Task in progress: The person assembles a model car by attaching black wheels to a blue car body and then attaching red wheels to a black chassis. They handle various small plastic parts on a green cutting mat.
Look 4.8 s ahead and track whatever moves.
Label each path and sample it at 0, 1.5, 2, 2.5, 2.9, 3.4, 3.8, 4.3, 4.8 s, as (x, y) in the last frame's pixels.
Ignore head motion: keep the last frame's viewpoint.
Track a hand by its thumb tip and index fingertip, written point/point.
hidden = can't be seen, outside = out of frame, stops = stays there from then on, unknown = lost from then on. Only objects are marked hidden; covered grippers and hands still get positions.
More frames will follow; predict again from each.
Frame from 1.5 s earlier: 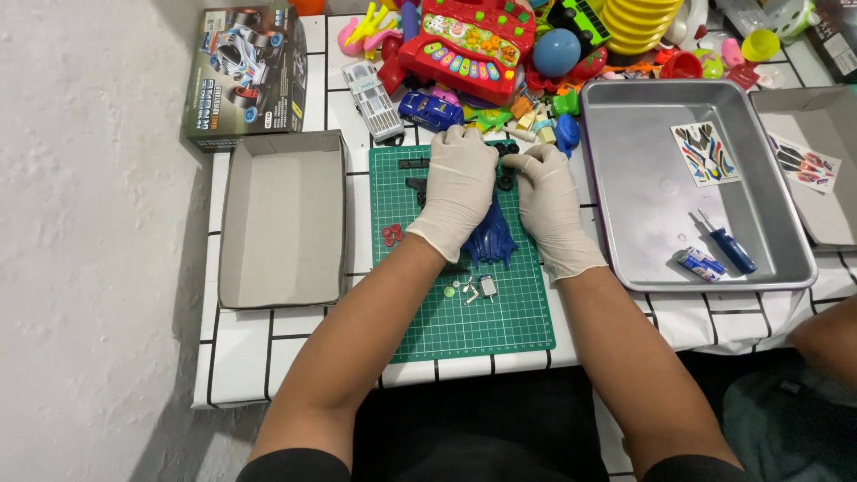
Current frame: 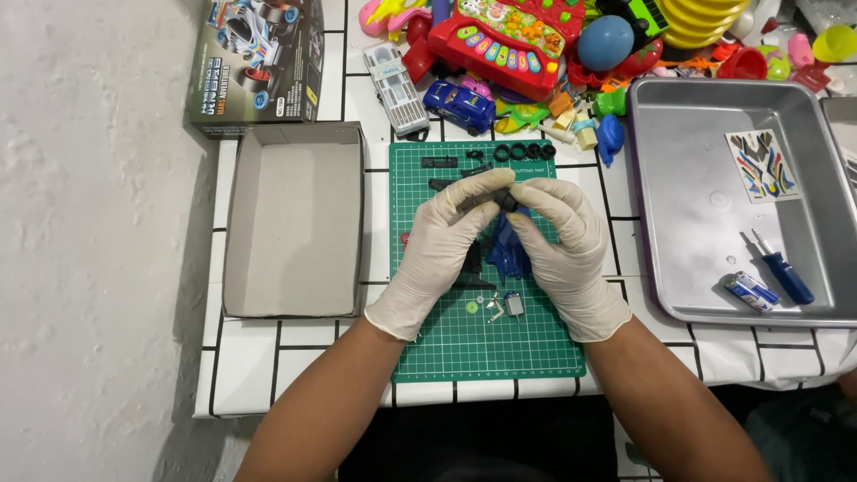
black rubber tire: (501, 198) (508, 201) (509, 206) (506, 202) (500, 199) (568, 177) (554, 190) (545, 186) (541, 186)
black plastic wheel rim: (510, 202) (515, 201) (511, 206) (508, 202) (502, 199) (568, 177) (554, 190) (545, 186) (541, 186)
left hand: (500, 203)/(503, 171) (507, 213)/(507, 180) (509, 208)/(511, 186) (505, 204)/(507, 180) (501, 202)/(496, 182) (479, 194)/(480, 172) (471, 193)/(476, 173) stops
right hand: (507, 208)/(518, 185) (505, 212)/(518, 183) (508, 213)/(520, 195) (502, 209)/(513, 189) (497, 216)/(512, 178) (563, 186)/(573, 158) (549, 205)/(550, 178) (549, 192)/(541, 168) (545, 192)/(539, 169)

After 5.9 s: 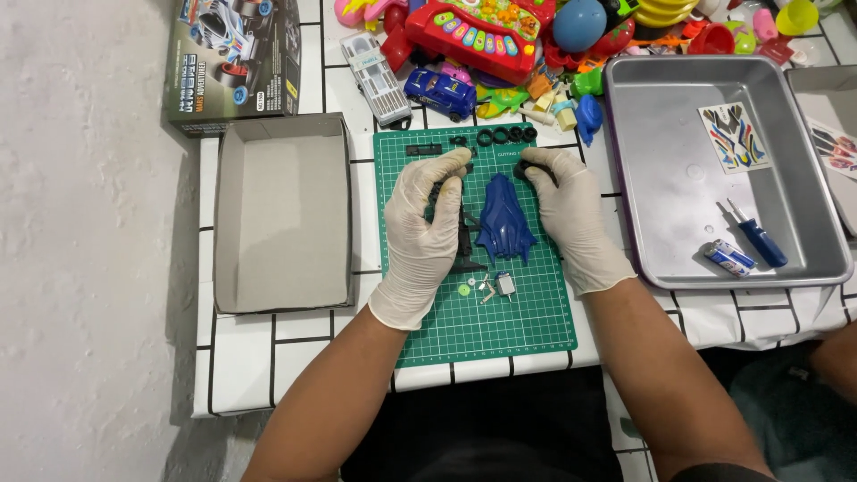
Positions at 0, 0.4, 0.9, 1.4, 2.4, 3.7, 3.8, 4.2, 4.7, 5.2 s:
black rubber tire: (485, 138) (485, 138) (485, 138) (488, 140) (481, 139) (492, 178) (491, 179) (494, 176) (501, 183) (501, 187)
black plastic wheel rim: (529, 134) (529, 134) (529, 134) (533, 137) (570, 126) (502, 181) (500, 182) (498, 178) (507, 183) (505, 187)
left hand: (453, 174)/(462, 154) (454, 175)/(463, 156) (458, 177)/(467, 158) (488, 153)/(495, 137) (498, 145)/(507, 113) (493, 182)/(494, 158) (493, 182)/(493, 157) (493, 185)/(492, 153) (501, 194)/(498, 160) (500, 194)/(499, 167)
right hand: (525, 170)/(522, 154) (526, 170)/(523, 153) (530, 172)/(527, 154) (540, 143)/(530, 122) (567, 136)/(575, 106) (493, 188)/(503, 163) (491, 188)/(501, 163) (498, 188)/(511, 151) (495, 194)/(509, 162) (495, 195)/(508, 171)

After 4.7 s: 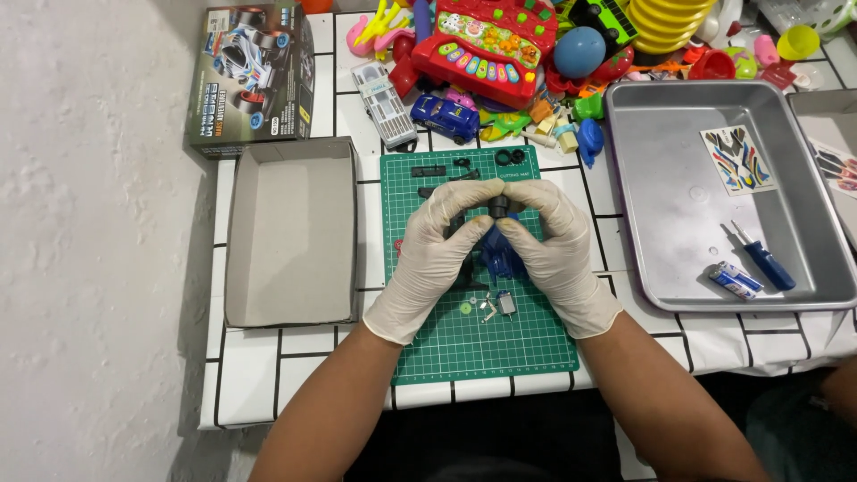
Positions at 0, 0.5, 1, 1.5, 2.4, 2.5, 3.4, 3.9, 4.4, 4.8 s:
black rubber tire: (497, 206) (497, 210) (497, 208) (495, 209) (502, 199) (535, 176) (528, 186) stops
black plastic wheel rim: (502, 206) (500, 210) (498, 208) (496, 209) (503, 199) (535, 176) (528, 186) stops
left hand: (496, 217)/(493, 184) (495, 217)/(494, 191) (493, 213)/(494, 191) (493, 212)/(493, 193) (488, 207)/(485, 186) (477, 203)/(479, 182) (457, 198)/(463, 178) (456, 199)/(463, 178) (457, 199)/(463, 179) (474, 199)/(478, 178)
right hand: (492, 217)/(504, 186) (492, 218)/(504, 195) (496, 216)/(508, 198) (497, 216)/(505, 202) (498, 206)/(508, 178) (530, 184)/(541, 158) (530, 190)/(525, 168) (528, 194)/(525, 171) (535, 202)/(532, 167) (554, 176)/(536, 158)

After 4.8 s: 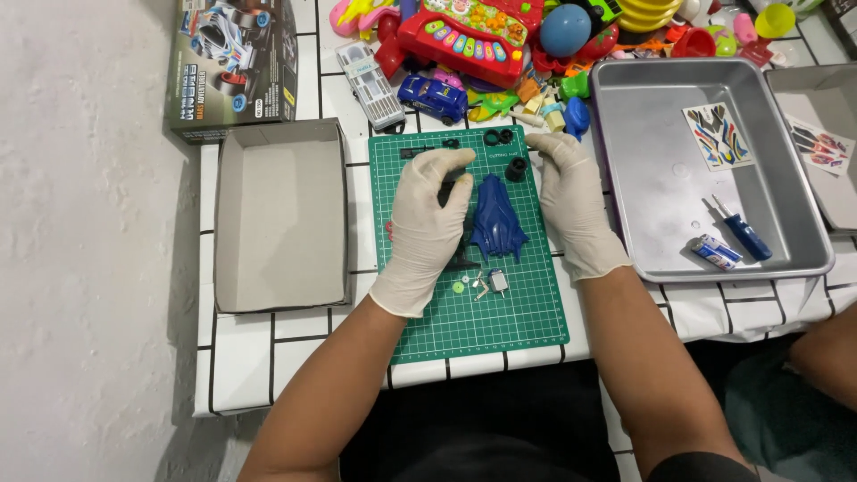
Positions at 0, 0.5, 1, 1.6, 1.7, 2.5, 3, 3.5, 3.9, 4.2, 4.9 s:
black rubber tire: (491, 137) (496, 138) (491, 139) (482, 142) (478, 152) (486, 172) (487, 169) (493, 171) (496, 172) stops
black plastic wheel rim: (506, 135) (510, 135) (523, 144) (548, 129) (541, 132) (497, 177) (495, 173) (496, 173) (500, 172) stops
left hand: (466, 174)/(471, 153) (487, 141)/(495, 139) (488, 131)/(494, 132) (479, 149)/(498, 122) (474, 157)/(491, 125) (485, 176)/(487, 145) (491, 181)/(485, 146) (492, 180)/(492, 148) (497, 182)/(493, 146) (500, 184)/(494, 150) (494, 181)/(492, 156)
right hand: (543, 152)/(526, 134) (533, 140)/(510, 123) (536, 144)/(520, 133) (549, 139)/(548, 111) (544, 140)/(543, 113) (489, 180)/(499, 155) (488, 179)/(498, 152) (494, 181)/(504, 143) (495, 184)/(505, 150) stops

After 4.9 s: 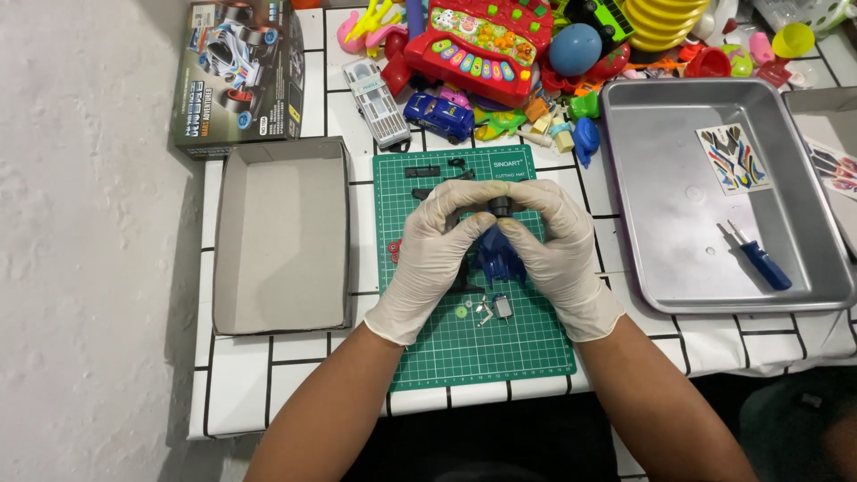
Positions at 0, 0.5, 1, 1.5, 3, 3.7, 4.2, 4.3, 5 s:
black rubber tire: (499, 206) (499, 208) (500, 208) (498, 210) (528, 184) stops
black plastic wheel rim: (505, 206) (502, 208) (501, 208) (499, 210) (528, 184) stops
left hand: (495, 213)/(493, 187) (500, 214)/(496, 188) (501, 214)/(495, 191) (498, 213)/(496, 193) (435, 204)/(442, 178) (436, 204)/(447, 184) stops
right hand: (495, 216)/(503, 184) (498, 216)/(509, 194) (500, 217)/(511, 197) (499, 218)/(510, 202) (530, 192)/(529, 172) (525, 195)/(522, 176) stops

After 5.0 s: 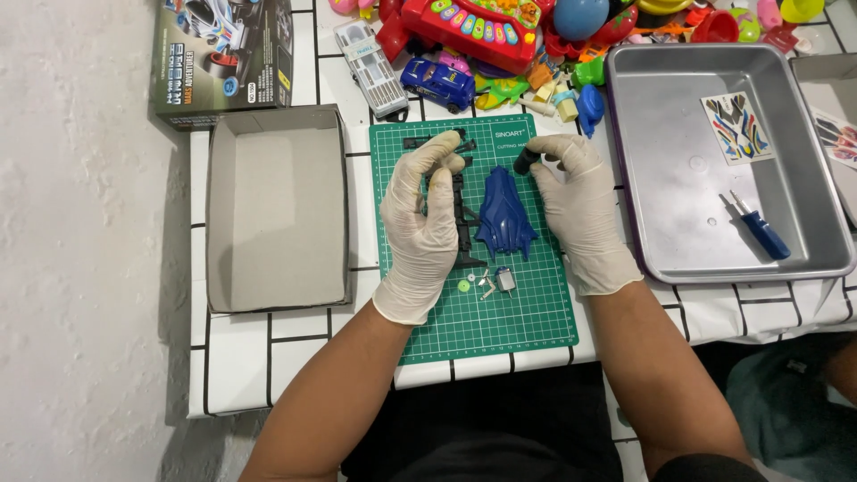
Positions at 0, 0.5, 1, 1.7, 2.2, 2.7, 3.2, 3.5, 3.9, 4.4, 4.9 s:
left hand: (442, 168)/(456, 145) (440, 167)/(452, 145) (438, 168)/(452, 145) (439, 168)/(450, 145) (437, 169)/(451, 145) (438, 169)/(452, 146) (432, 169)/(446, 147) (429, 169)/(445, 147) (428, 170)/(442, 144) (462, 205)/(462, 160) (441, 282)/(421, 221)
right hand: (530, 166)/(529, 145) (530, 174)/(525, 130) (525, 169)/(523, 138) (520, 167)/(523, 135) (516, 167)/(523, 135) (514, 168)/(524, 133) (516, 170)/(527, 128) (517, 167)/(525, 132) (534, 167)/(535, 125) (588, 134)/(578, 153) (586, 138)/(581, 168)

